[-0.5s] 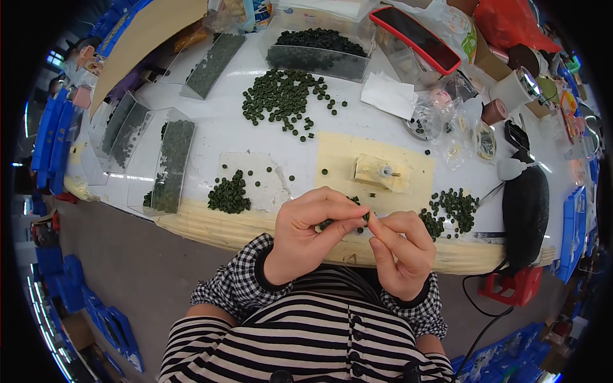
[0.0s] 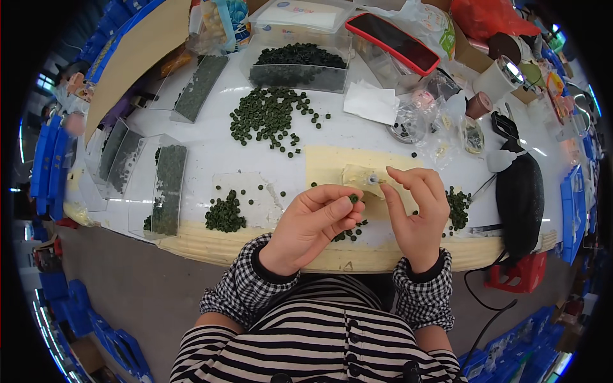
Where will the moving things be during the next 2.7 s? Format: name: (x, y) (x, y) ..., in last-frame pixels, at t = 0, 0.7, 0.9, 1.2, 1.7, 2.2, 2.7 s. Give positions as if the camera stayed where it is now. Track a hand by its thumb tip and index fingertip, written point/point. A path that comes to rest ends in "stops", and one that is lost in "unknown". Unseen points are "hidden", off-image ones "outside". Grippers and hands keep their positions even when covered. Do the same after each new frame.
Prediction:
small dark green cap: (353, 199) (355, 206) (356, 204) (356, 203) (353, 200) (357, 203) (359, 214)
thin wooden applicator stick: (380, 180) (375, 205) (375, 205) (374, 203) (378, 179) stops
left hand: (338, 201)/(355, 192) (342, 207)/(359, 194) (345, 204)/(359, 197) (343, 203)/(359, 196) (344, 207)/(348, 193) (347, 209)/(351, 196) (353, 224)/(355, 207)
right hand: (390, 188)/(394, 172) (404, 200)/(396, 195) (399, 201)/(394, 194) (394, 203)/(394, 194) (384, 181)/(388, 174) (366, 215)/(365, 203) (373, 219)/(373, 208)

